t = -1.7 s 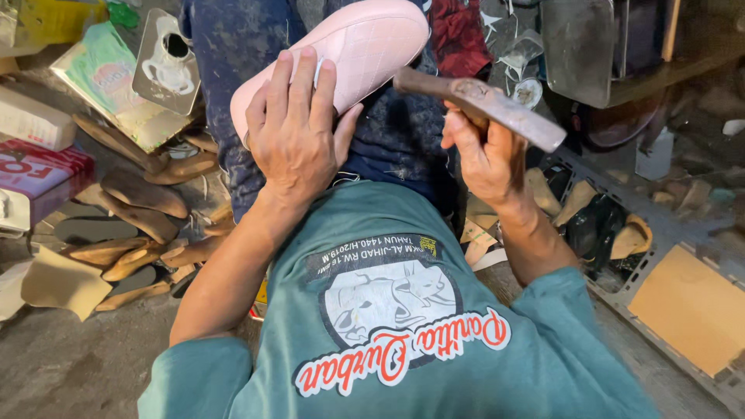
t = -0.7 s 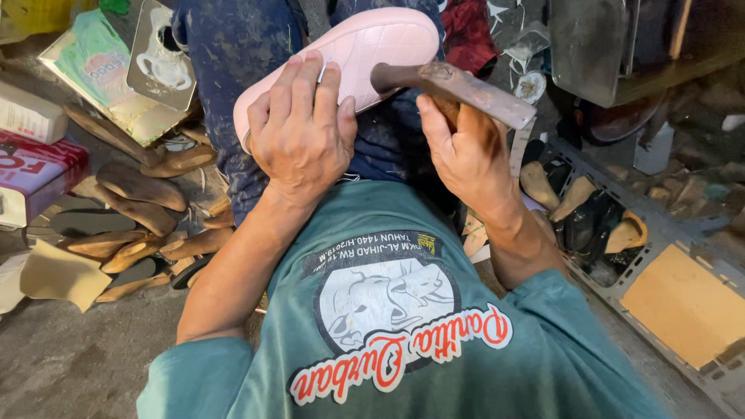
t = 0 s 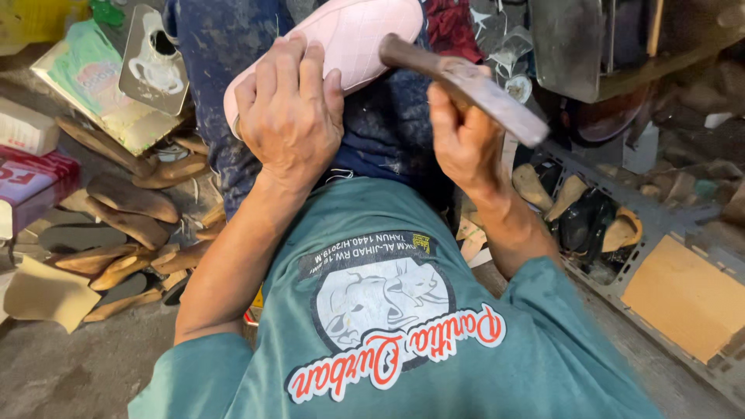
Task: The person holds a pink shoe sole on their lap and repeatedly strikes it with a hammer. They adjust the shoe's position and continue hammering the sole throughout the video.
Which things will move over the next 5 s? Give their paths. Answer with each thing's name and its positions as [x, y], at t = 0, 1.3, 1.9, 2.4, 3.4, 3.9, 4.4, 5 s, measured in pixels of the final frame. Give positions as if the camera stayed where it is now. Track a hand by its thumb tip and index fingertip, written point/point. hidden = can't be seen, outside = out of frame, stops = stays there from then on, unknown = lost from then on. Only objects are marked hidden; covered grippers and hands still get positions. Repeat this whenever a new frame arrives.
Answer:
pink shoe on wooden last: [328, 56] [305, 60] [303, 56] [312, 48] [319, 48] [326, 40] [360, 61] [349, 89]
cobbler's hammer: [463, 84] [546, 53] [523, 58] [517, 15] outside outside [544, 42] [514, 166]
left hand: [337, 73]/[316, 46] outside/[240, 30] [414, 36]/[365, 23] [416, 29]/[374, 12] [419, 35]/[382, 13] [426, 31]/[387, 8] [400, 110]/[378, 43] [395, 135]/[375, 74]
right hand: [435, 96]/[458, 76] [518, 63]/[520, 92] [493, 72]/[490, 83] [476, 28]/outside [490, 23]/[506, 31] outside/[484, 49] [507, 61]/[508, 86] [470, 147]/[479, 129]

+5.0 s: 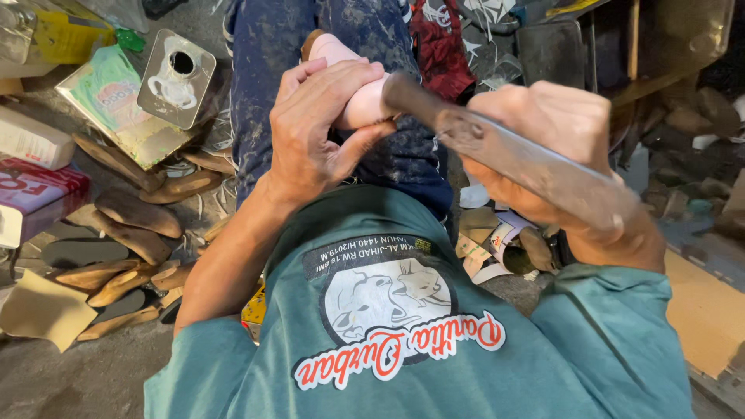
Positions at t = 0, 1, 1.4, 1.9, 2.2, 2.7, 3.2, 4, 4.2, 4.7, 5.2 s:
pink shoe on wooden last: [353, 86] [328, 95] [323, 83] [331, 81] [326, 83] [319, 92] [299, 89] [263, 88] [261, 84] [253, 87] [297, 90]
cobbler's hammer: [501, 149] [520, 72] [467, 128] [447, 154] [470, 135] [460, 114] [439, 122] [381, 123] [353, 120] [421, 80] [422, 136]
left hand: [394, 127]/[375, 74] [355, 142]/[340, 86] [350, 129]/[332, 80] [348, 124]/[336, 77] [360, 126]/[345, 82] [344, 139]/[333, 94] [306, 137]/[293, 89] [245, 135]/[227, 86] [233, 131]/[222, 86] [243, 133]/[226, 72] [319, 136]/[299, 92]
right hand: [461, 132]/[469, 118] [468, 94]/[470, 56] [432, 139]/[420, 117] [414, 150]/[420, 124] [426, 117]/[434, 108] [416, 127]/[411, 106] [395, 127]/[391, 109] [345, 125]/[346, 112] [326, 126]/[320, 120] [389, 100]/[403, 104] [383, 146]/[380, 128]

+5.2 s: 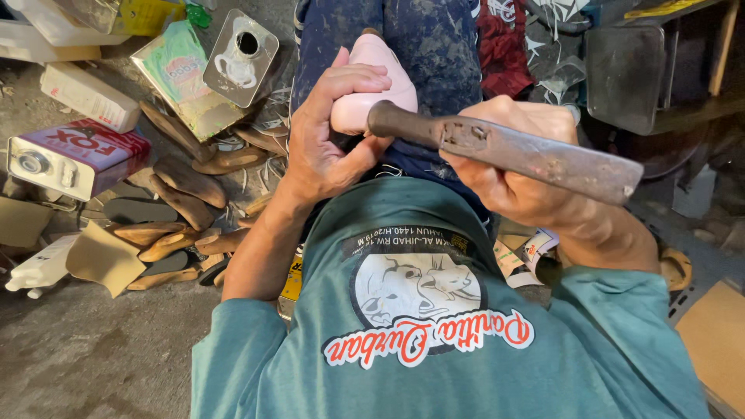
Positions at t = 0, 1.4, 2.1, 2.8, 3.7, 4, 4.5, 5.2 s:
pink shoe on wooden last: [375, 86] [419, 86] [383, 68] [382, 67] [384, 70] [385, 68] [387, 69] [381, 66]
cobbler's hammer: [495, 144] [609, 75] [590, 43] [627, 31] [486, 63] [478, 118] [510, 70] [512, 117]
left hand: [390, 133]/[377, 89] [394, 120]/[396, 59] [404, 90]/[378, 50] [406, 90]/[381, 53] [405, 91]/[382, 57] [405, 82]/[380, 47] [407, 88]/[380, 52] [411, 152]/[403, 128]
right hand: [455, 151]/[451, 130] [588, 82]/[572, 106] [556, 56]/[559, 77] [579, 51]/[599, 56] [473, 87]/[459, 72] [451, 129]/[490, 112] [483, 82]/[495, 63] [486, 128]/[490, 164]

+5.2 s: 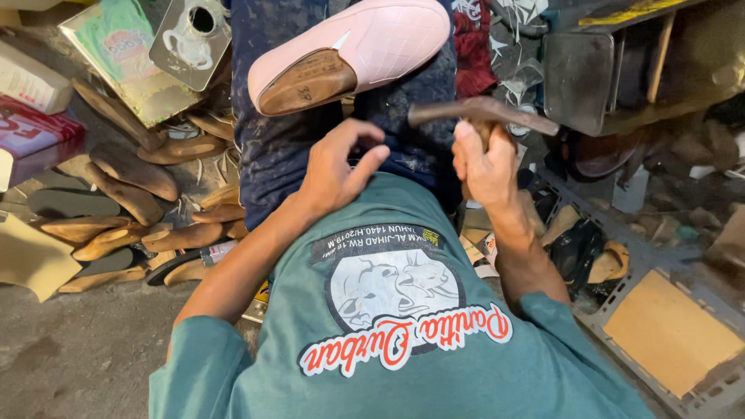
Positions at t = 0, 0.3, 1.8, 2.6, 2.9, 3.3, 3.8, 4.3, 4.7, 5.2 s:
pink shoe on wooden last: [352, 54] [343, 53] [327, 56] [328, 61] [332, 75] [342, 65] [347, 66] [364, 66] [375, 59] [374, 52]
cobbler's hammer: [482, 114] [438, 145] [438, 137] [439, 137] [439, 137] [495, 125] [480, 76] [523, 93] [507, 54] [512, 41]
left hand: [382, 146]/[373, 121] [318, 78]/[337, 40] [271, 15]/outside [258, 20]/outside [280, 26]/[351, 1] [372, 84]/[349, 6] [380, 81]/[360, 3] [437, 70]/[395, 20] [426, 66]/[401, 21] [424, 57]/[400, 12]
right hand: [457, 124]/[460, 160] [427, 158]/[434, 186] [426, 149]/[432, 174] [427, 147]/[435, 177] [427, 149]/[434, 179] [475, 140]/[468, 132] [450, 91]/[491, 68] [501, 105]/[499, 91] [470, 73]/[509, 45] [483, 58]/[492, 47]

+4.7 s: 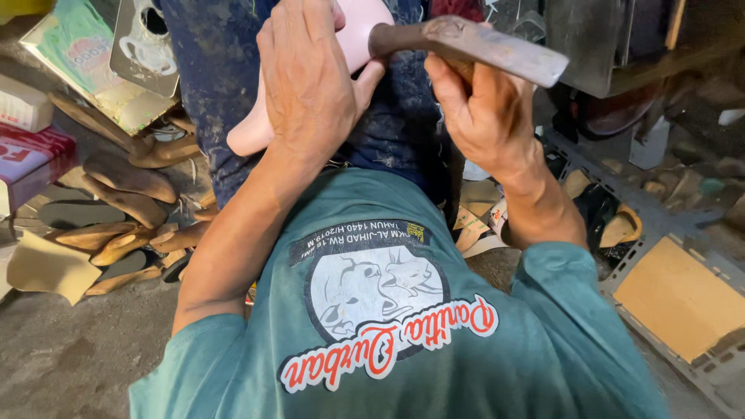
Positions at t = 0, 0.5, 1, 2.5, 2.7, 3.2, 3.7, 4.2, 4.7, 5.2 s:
pink shoe on wooden last: [317, 68] [313, 61] [314, 54] [283, 134] [260, 136] [222, 135] [270, 79] [233, 84] [283, 142] [288, 53]
cobbler's hammer: [468, 42] [473, 26] [492, 0] [444, 132] [420, 136] [374, 111] [365, 73] [287, 96] [395, 74] [273, 179]
left hand: [380, 63]/[338, 21] [377, 52]/[335, 10] [387, 49]/[341, 6] [324, 166]/[273, 100] [301, 172]/[243, 111] [240, 179]/[178, 115] [220, 109]/[193, 45] [208, 131]/[181, 65] [261, 156]/[241, 114] [265, 116]/[169, 56]
right hand: [429, 67]/[469, 31] [439, 51]/[452, 33] [461, 21]/[454, 44] [393, 155]/[408, 118] [380, 161]/[384, 132] [347, 132]/[360, 152] [328, 104]/[349, 119] [264, 117]/[275, 100] [360, 100]/[374, 102] [256, 182]/[257, 159]

